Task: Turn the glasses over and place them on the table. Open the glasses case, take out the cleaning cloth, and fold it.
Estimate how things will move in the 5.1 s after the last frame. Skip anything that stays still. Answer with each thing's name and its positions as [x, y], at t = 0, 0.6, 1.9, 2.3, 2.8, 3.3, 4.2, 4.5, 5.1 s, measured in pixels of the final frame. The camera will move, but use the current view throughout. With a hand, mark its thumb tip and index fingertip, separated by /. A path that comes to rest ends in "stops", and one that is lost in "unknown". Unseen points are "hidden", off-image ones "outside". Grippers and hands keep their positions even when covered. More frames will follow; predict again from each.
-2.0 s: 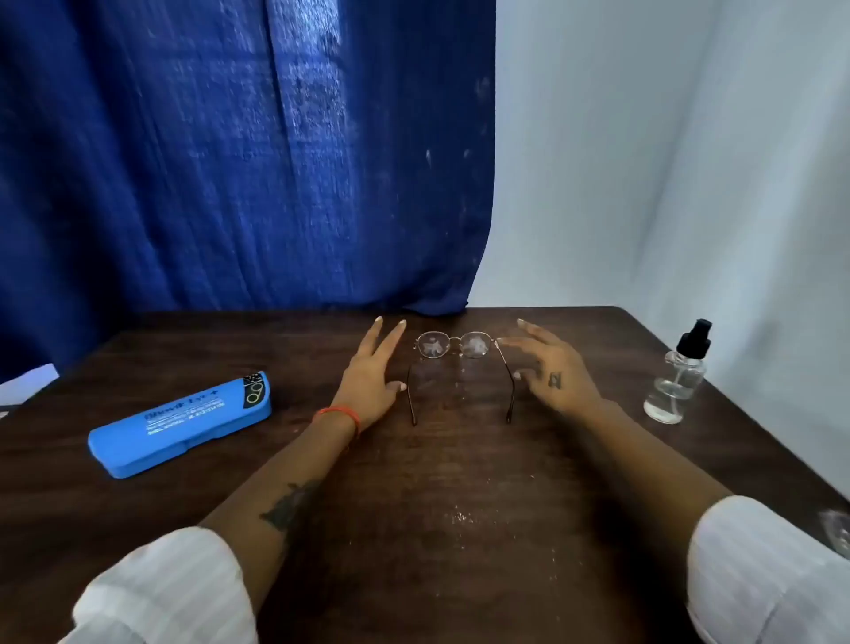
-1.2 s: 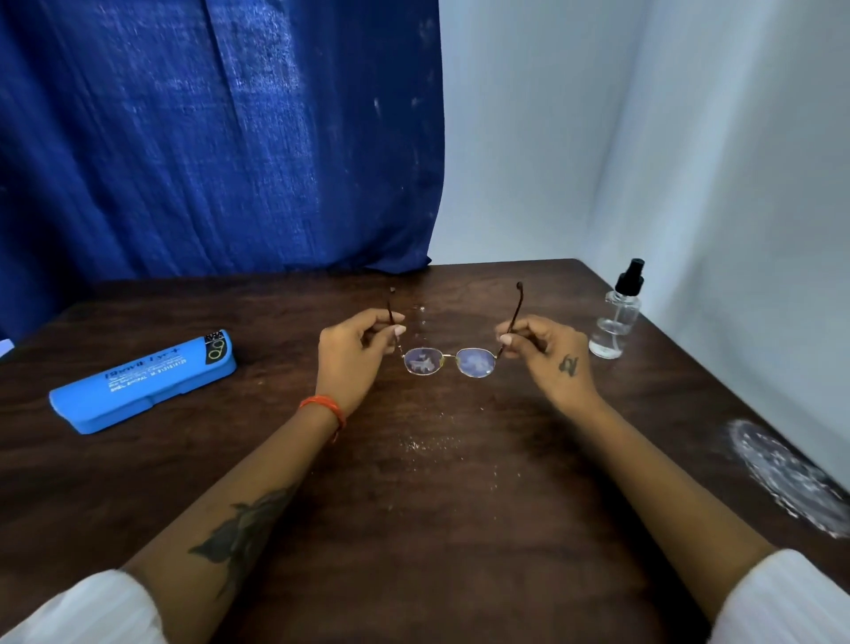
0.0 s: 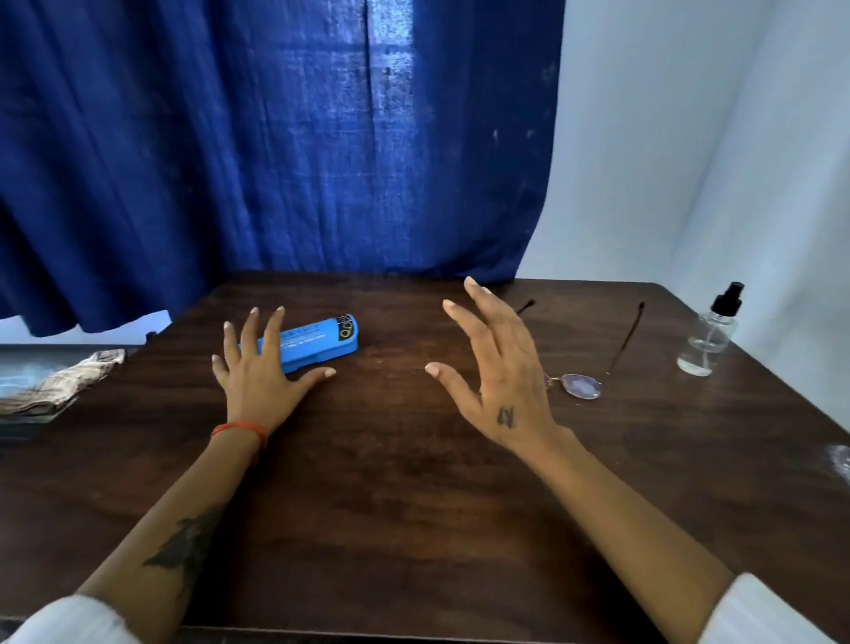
blue glasses case: [303, 345] [341, 358] [362, 361] [367, 365] [372, 369] stops
yellow cleaning cloth: hidden hidden [347, 370] [411, 346] [530, 446] [541, 469] [521, 475] [514, 457] [515, 478]
left hand: [332, 369]/[277, 308] [339, 383]/[315, 341] [350, 401]/[321, 313] [352, 398]/[326, 320] [453, 416]/[433, 367] [501, 420]/[501, 414] [443, 443]/[450, 434] [442, 438]/[457, 431] [475, 463]/[483, 421]
right hand: [433, 356]/[452, 301] [344, 381]/[344, 343] [375, 359]/[369, 359] [439, 326]/[434, 330] [517, 394]/[517, 399] [545, 438]/[540, 414] [563, 437]/[564, 432] [556, 426]/[555, 418] [551, 471]/[546, 432]

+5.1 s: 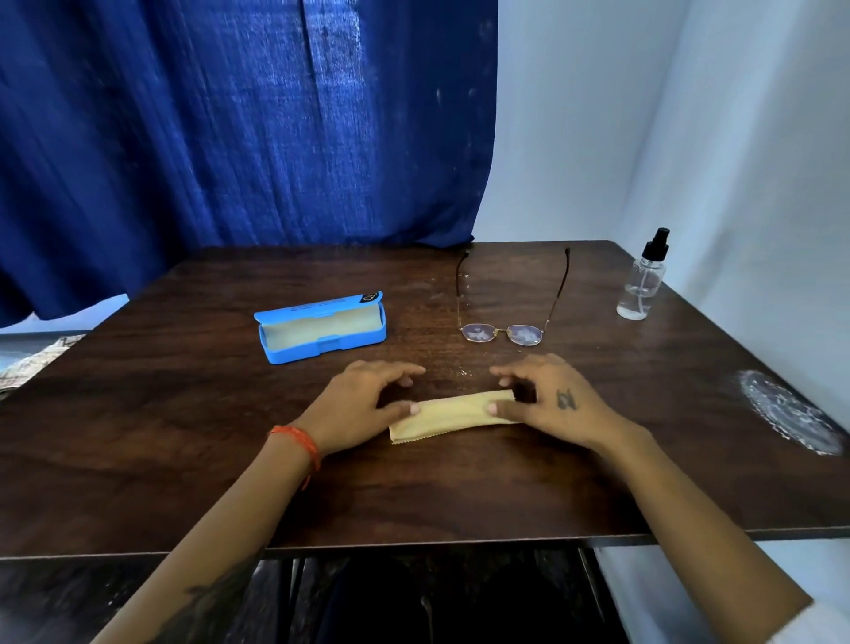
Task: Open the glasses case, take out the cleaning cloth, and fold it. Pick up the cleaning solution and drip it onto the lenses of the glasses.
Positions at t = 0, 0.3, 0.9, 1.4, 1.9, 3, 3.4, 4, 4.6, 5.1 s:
yellow cleaning cloth: [453, 414] [456, 401] [456, 419] [456, 419] [466, 414] [471, 406] stops
clear spray bottle with black cap: [643, 277] [643, 277] [643, 277] [643, 277] [643, 277] [643, 277] [643, 277] [643, 277] [633, 277] [566, 306]
left hand: [417, 404]/[426, 368] [417, 398]/[425, 388] [434, 410]/[431, 394] [445, 387]/[450, 361] [443, 407]/[456, 397] [458, 415]/[462, 408] [460, 349]/[448, 300] [468, 319]/[454, 268] [464, 324]/[467, 312] [472, 310]/[477, 303]
right hand: [484, 405]/[486, 375] [494, 391]/[501, 385] [464, 375]/[451, 375] [457, 403]/[457, 372] [495, 399]/[467, 401] [508, 421]/[476, 415] [530, 366]/[520, 336] [631, 265]/[675, 229] [613, 271]/[664, 231] [547, 294]/[578, 240]

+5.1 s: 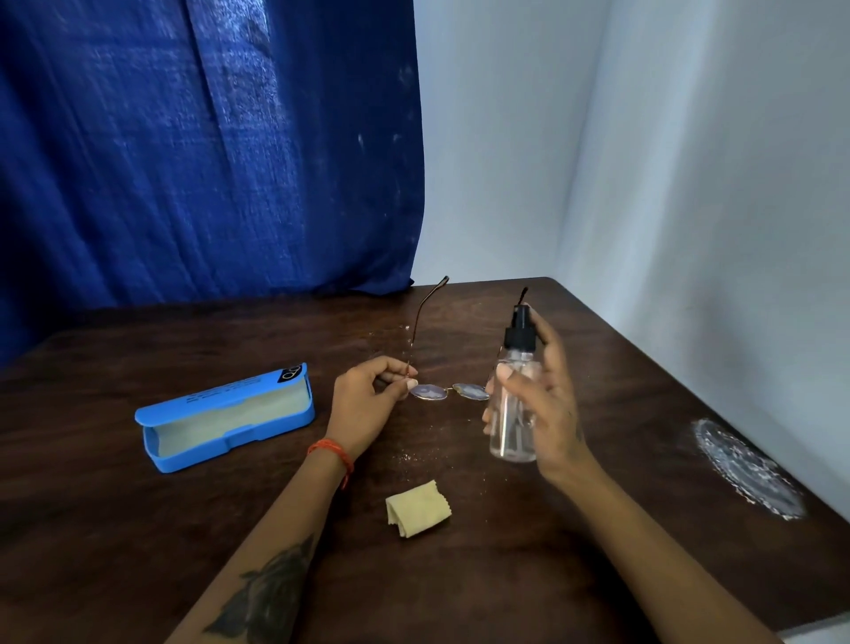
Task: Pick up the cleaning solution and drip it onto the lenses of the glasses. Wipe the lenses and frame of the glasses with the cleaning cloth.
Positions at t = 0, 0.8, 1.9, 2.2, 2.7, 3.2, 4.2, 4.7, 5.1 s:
wire-frame glasses: [449, 390] [453, 354] [447, 344] [440, 344] [438, 352] [430, 355] [449, 386] [445, 372] [446, 379]
yellow cleaning cloth: [418, 509] [418, 509] [418, 509] [418, 509] [418, 509] [414, 509] [424, 396] [430, 385] [424, 389]
clear spray bottle with black cap: [515, 389] [493, 387] [552, 355] [557, 347] [552, 359] stops
left hand: [412, 381]/[417, 373] [412, 355]/[411, 337] [404, 348]/[401, 330] [400, 347]/[396, 330] [397, 354]/[393, 337] [394, 354]/[390, 340] [403, 391]/[402, 375] [405, 380]/[407, 362] [401, 375]/[400, 359]
right hand: [493, 372]/[521, 309] [469, 398]/[483, 328] [524, 340]/[580, 288] [531, 340]/[583, 293] [489, 364]/[525, 308] [407, 502]/[392, 468] [408, 412]/[412, 383] [421, 399]/[431, 375] [424, 396]/[421, 386]

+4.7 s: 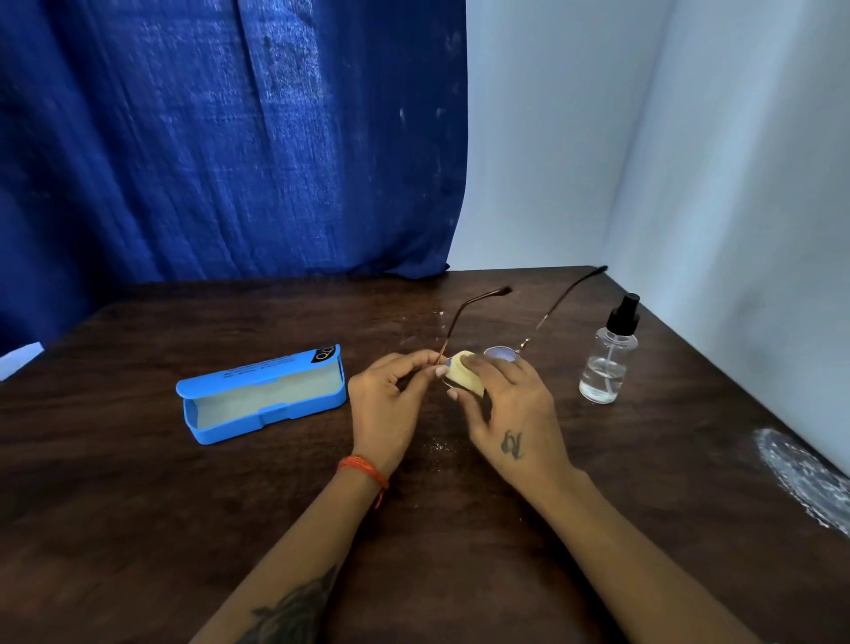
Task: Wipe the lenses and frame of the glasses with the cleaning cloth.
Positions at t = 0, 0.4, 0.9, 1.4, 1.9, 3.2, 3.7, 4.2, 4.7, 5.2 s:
wire-frame glasses: [482, 361] [483, 368] [476, 368] [475, 369] [470, 369] [475, 367] [478, 368] [471, 374] [451, 367] [455, 363]
yellow cleaning cloth: [465, 373] [459, 377] [449, 376] [447, 375] [450, 375] [447, 376] [446, 365] [435, 377] [488, 353] [509, 350]
left hand: [441, 366]/[443, 348] [437, 362]/[436, 345] [431, 365]/[433, 352] [429, 366]/[431, 353] [423, 362]/[427, 345] [423, 359]/[426, 345] [428, 361]/[431, 347] [422, 358]/[423, 341] [398, 347]/[394, 333] [430, 356]/[399, 327]
right hand: [456, 388]/[467, 363] [459, 385]/[456, 374] [441, 387]/[440, 367] [445, 387]/[445, 362] [457, 383]/[455, 363] [456, 388]/[448, 369] [443, 385]/[449, 354] [451, 388]/[435, 364] [498, 359]/[489, 341] [512, 345]/[510, 335]

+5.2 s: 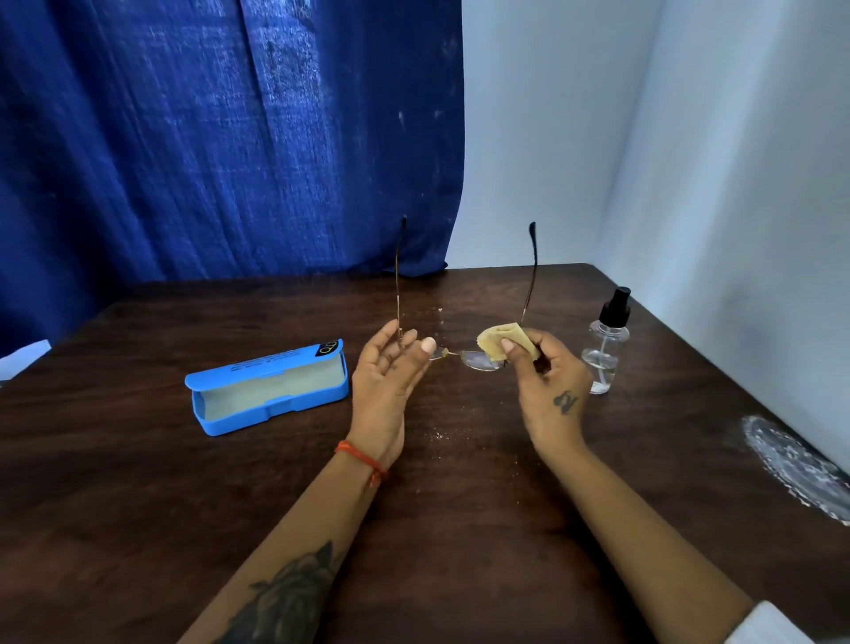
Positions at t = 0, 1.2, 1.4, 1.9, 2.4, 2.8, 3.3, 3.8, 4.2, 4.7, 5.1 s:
wire-frame glasses: [454, 355] [429, 356] [433, 356] [430, 356] [429, 355] [433, 357] [438, 358] [430, 355] [437, 357] [425, 354] [424, 352]
yellow cleaning cloth: [506, 343] [468, 365] [467, 354] [467, 360] [466, 364] [459, 356] [465, 354] [473, 357] [462, 351] [450, 359] [474, 359]
left hand: [431, 348]/[401, 321] [439, 355]/[406, 330] [441, 358]/[410, 332] [439, 356]/[407, 332] [437, 354]/[407, 331] [440, 359]/[411, 333] [443, 358]/[414, 331] [436, 355]/[409, 331] [442, 358]/[415, 333] [429, 352]/[404, 329] [430, 350]/[401, 327]
right hand: [509, 337]/[508, 328] [464, 375]/[464, 365] [475, 368]/[468, 351] [481, 369]/[469, 356] [479, 376]/[466, 365] [472, 372]/[455, 358] [473, 367]/[464, 350] [477, 372]/[466, 362] [472, 372]/[452, 352] [457, 380]/[444, 361] [485, 380]/[473, 370]

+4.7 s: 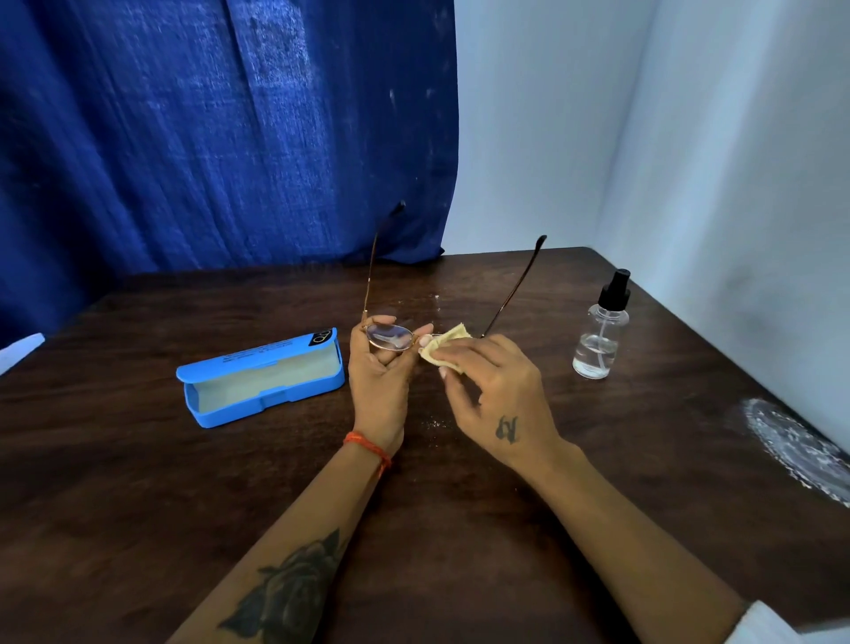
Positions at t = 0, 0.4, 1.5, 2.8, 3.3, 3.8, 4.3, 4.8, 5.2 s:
wire-frame glasses: [420, 341] [419, 339] [428, 341] [433, 329] [432, 335] stops
yellow cleaning cloth: [445, 347] [470, 346] [466, 345] [486, 340] [445, 351] [462, 336] [469, 361] [441, 363] [477, 352]
left hand: [424, 339]/[398, 316] [425, 337]/[395, 314] [432, 340]/[404, 312] [431, 336]/[407, 302] [434, 342]/[415, 315] [431, 344]/[419, 328] [429, 343]/[416, 332] [427, 344]/[414, 333] [432, 341]/[421, 329]
right hand: [453, 367]/[439, 348] [481, 367]/[469, 357] [467, 362]/[462, 353] [480, 340]/[479, 320] [467, 356]/[448, 346] [485, 347]/[474, 329] [485, 363]/[472, 361] [461, 375]/[443, 370] [494, 359]/[477, 356]

